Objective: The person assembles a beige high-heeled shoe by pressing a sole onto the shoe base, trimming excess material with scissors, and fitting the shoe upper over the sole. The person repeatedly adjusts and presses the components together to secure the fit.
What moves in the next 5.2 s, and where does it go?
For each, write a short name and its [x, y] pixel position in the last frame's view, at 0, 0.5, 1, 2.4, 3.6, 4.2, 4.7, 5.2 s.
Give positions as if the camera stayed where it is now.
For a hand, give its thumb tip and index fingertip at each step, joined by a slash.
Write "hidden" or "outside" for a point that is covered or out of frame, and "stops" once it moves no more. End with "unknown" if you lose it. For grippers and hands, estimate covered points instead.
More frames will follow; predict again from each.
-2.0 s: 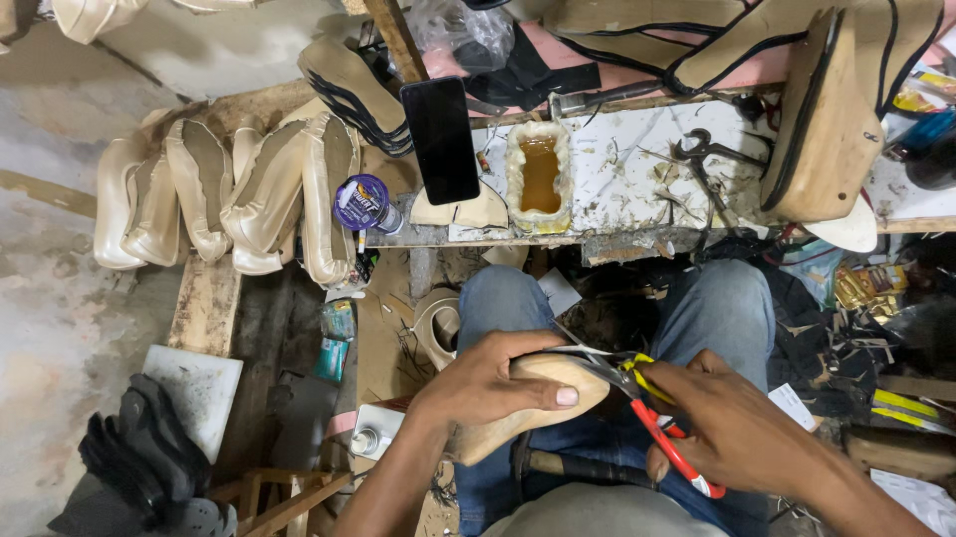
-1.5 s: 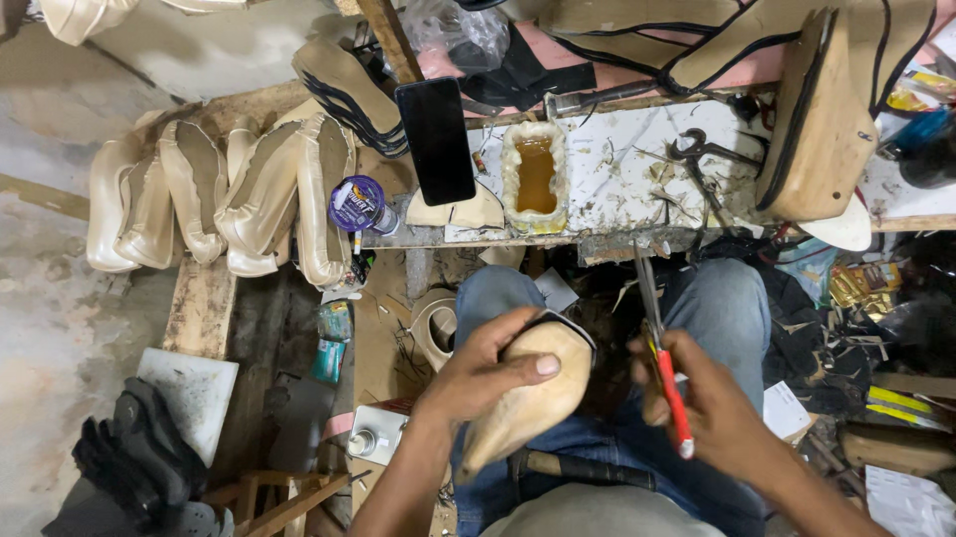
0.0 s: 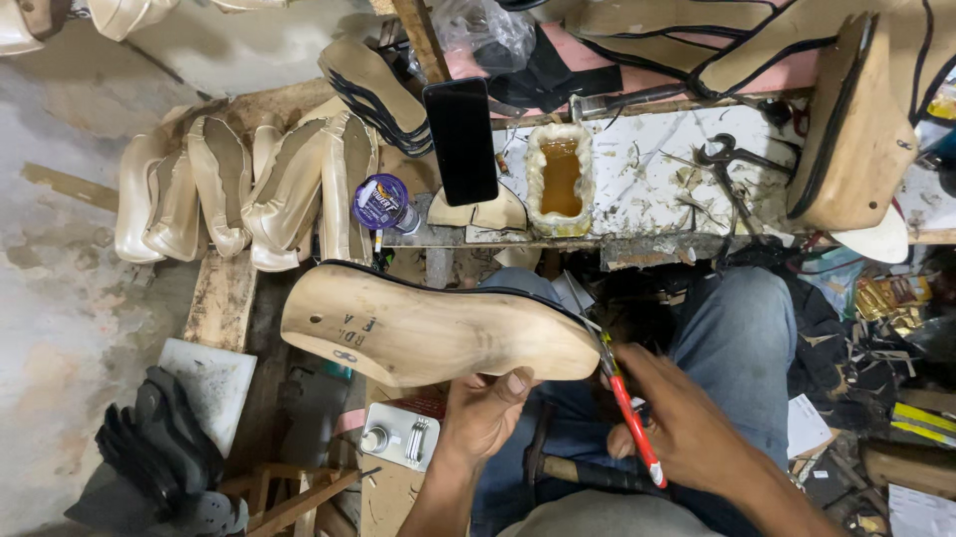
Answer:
wooden shoe last with black-edged insole: [436, 328] [419, 334] [439, 336] [466, 340] [423, 328] [433, 333] [440, 324] [566, 330]
scissors with red and yellow handles: [615, 385] [629, 387] [627, 391] [626, 398] [629, 393] [628, 405] [654, 368] [689, 198]
left hand: [519, 381]/[518, 335] [511, 397]/[478, 305] [526, 411]/[510, 339] [533, 430]/[527, 364] [509, 387]/[509, 337] [516, 409]/[512, 342] [525, 398]/[514, 341] [570, 397]/[547, 330]
right hand: [601, 448]/[608, 371] [642, 424]/[627, 380] [645, 429]/[621, 383] [639, 444]/[623, 385] [633, 438]/[627, 396] [637, 481]/[631, 396] [649, 411]/[637, 363] [683, 240]/[737, 205]

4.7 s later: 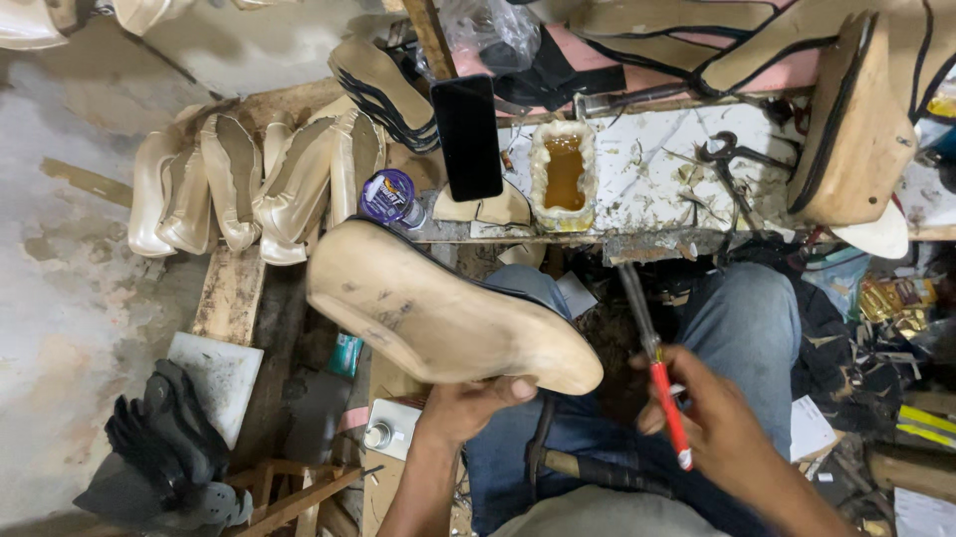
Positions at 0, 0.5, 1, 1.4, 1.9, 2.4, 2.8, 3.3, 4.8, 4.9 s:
wooden shoe last with black-edged insole: [445, 316] [569, 322] [595, 332] [590, 316] [595, 354] [602, 344] [598, 349] [541, 345] [539, 369] [538, 373]
scissors with red and yellow handles: [656, 361] [691, 194] [677, 175] [677, 175] [677, 175] [677, 175] [677, 175] [677, 175] [698, 235] [695, 250]
left hand: [528, 389]/[518, 334] [572, 386]/[550, 322] [591, 422]/[590, 332] [426, 282]/[434, 242] [497, 273]/[496, 237] [513, 275]/[533, 242] [482, 263]/[518, 235] [443, 271]/[514, 253] [498, 280]/[516, 276] [496, 282]/[514, 276]
right hand: [651, 403]/[639, 356] [685, 236]/[739, 201] [631, 341]/[604, 213] [695, 398]/[672, 277] [692, 397]/[599, 392] [645, 369]/[589, 385] [682, 365]/[637, 351] [591, 467]/[586, 347] [731, 273]/[667, 264] [705, 278]/[662, 277]

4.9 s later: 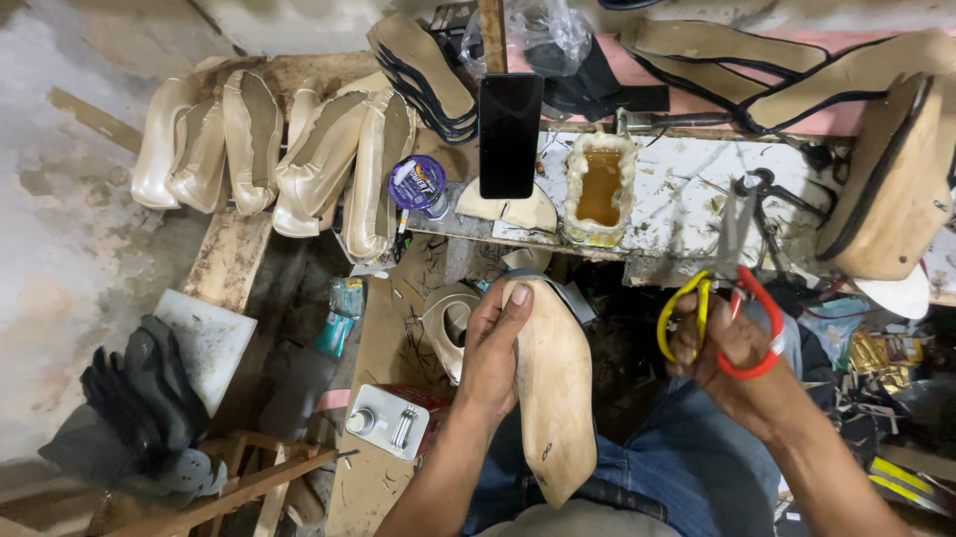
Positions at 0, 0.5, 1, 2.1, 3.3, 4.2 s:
wooden shoe last with black-edged insole: [553, 388] [549, 387] [546, 395] [552, 397] [546, 375] [834, 440]
scissors with red and yellow handles: [724, 286] [621, 383] [612, 381] [625, 377] [726, 226] [726, 226]
left hand: [523, 290]/[540, 286] [515, 301]/[538, 292] [513, 307]/[536, 301] [540, 336]/[555, 326] [499, 291]/[508, 285] [670, 316]/[667, 285]
right hand: [730, 316]/[683, 307] [610, 450]/[625, 368] [620, 418]/[615, 393] [632, 425]/[633, 362] [650, 332]/[654, 279] [893, 526]/[839, 450]

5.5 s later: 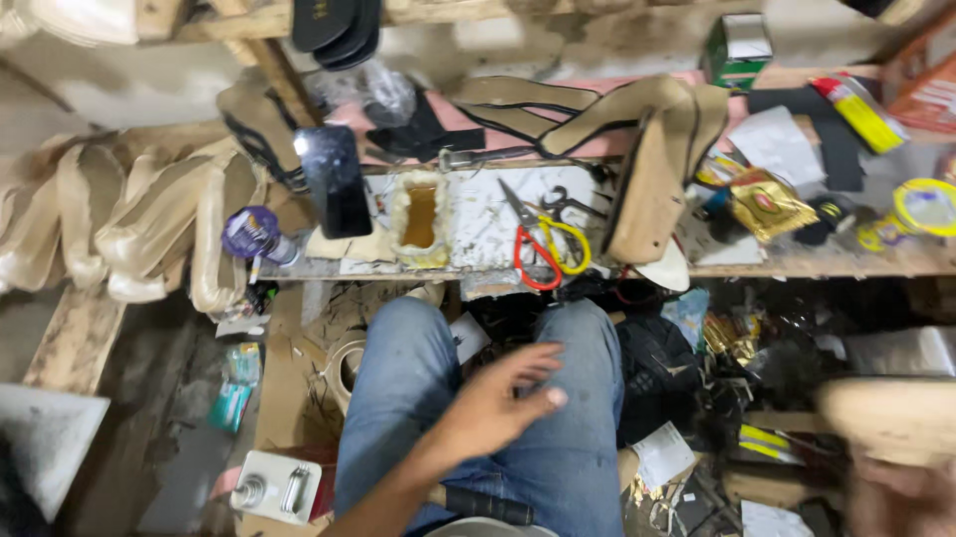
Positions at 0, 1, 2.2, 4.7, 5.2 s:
wooden shoe last with black-edged insole: [896, 418] [473, 376] [467, 366] stops
left hand: [562, 400]/[558, 343] [393, 416]/[379, 353] [321, 378]/[293, 381] [368, 353]/[375, 337] [356, 354]/[368, 341]
right hand: [921, 439]/outside [552, 356]/[552, 339] [503, 334]/[515, 321] unknown

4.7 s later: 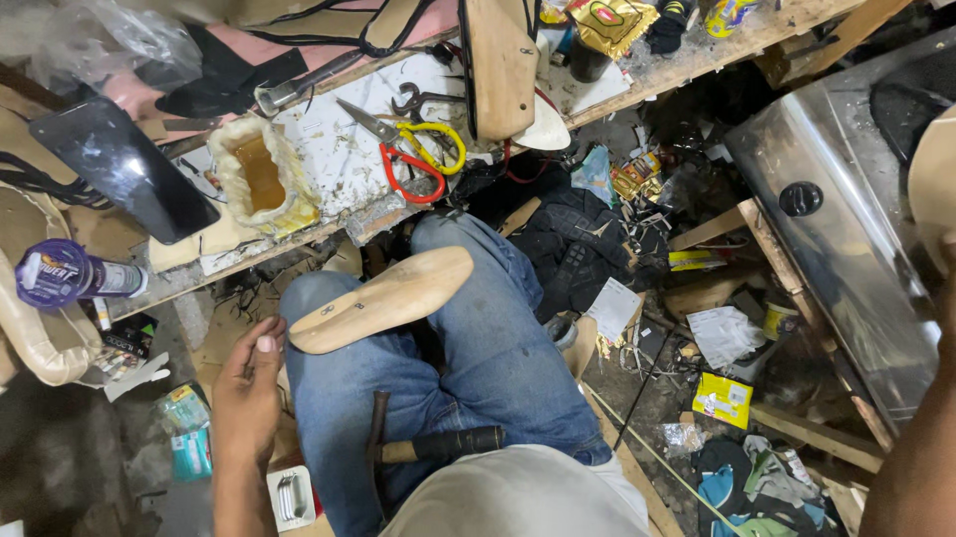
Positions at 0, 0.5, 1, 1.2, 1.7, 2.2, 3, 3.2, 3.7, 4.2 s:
beige shoe upper: hidden hidden [763, 129] [446, 250] [410, 298] [380, 297] [392, 287] [392, 288] [401, 289] [400, 292]
left hand: [272, 328]/[277, 311] [259, 335]/[271, 318] [305, 322]/[303, 292] [361, 272]/[355, 226] [295, 348]/[284, 274] [300, 358]/[271, 319] [323, 339]/[293, 315] [328, 342]/[299, 316] [336, 342]/[312, 322] [350, 350]/[317, 338]

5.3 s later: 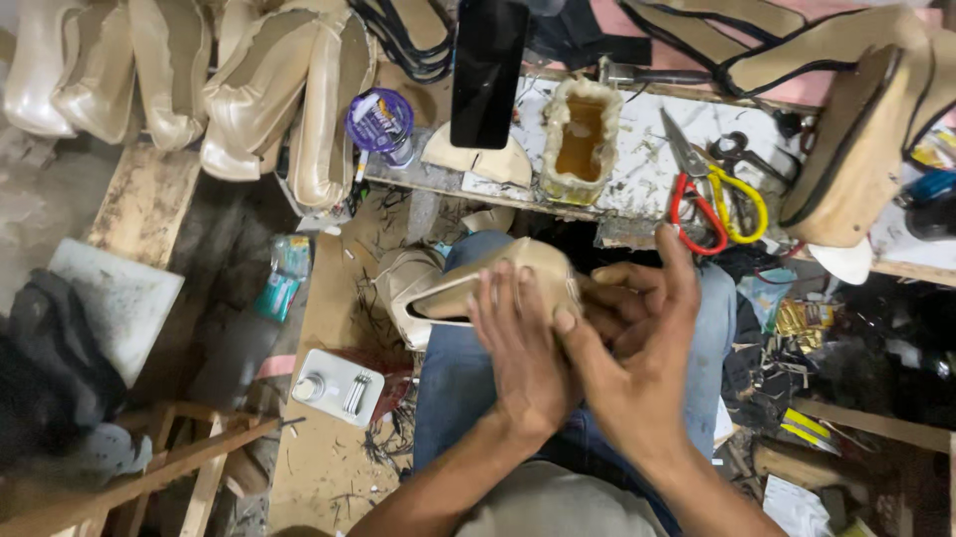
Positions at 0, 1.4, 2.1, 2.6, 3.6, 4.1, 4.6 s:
wooden shoe last with black-edged insole: [538, 291] [422, 275] [453, 264] [544, 295] [529, 308] [498, 297] [473, 298]
beige shoe upper: [500, 283] [429, 267] [460, 255] [537, 291] [523, 309] [505, 291] [459, 282]
dark metal lasting pincers: [750, 158] [760, 118] [710, 237] [672, 329] [624, 354] [566, 322] [610, 300]
left hand: [570, 322]/[524, 270] [417, 227]/[405, 189] [453, 223]/[424, 169] [574, 326]/[582, 268] [565, 345]/[572, 297] [521, 315]/[524, 272] [480, 276]/[466, 233]
right hand: [568, 318]/[667, 236] [711, 117]/[741, 115] [779, 72]/[783, 89] [667, 347]/[655, 357] [635, 402]/[643, 369] [561, 342]/[574, 329] [645, 348]/[634, 297]

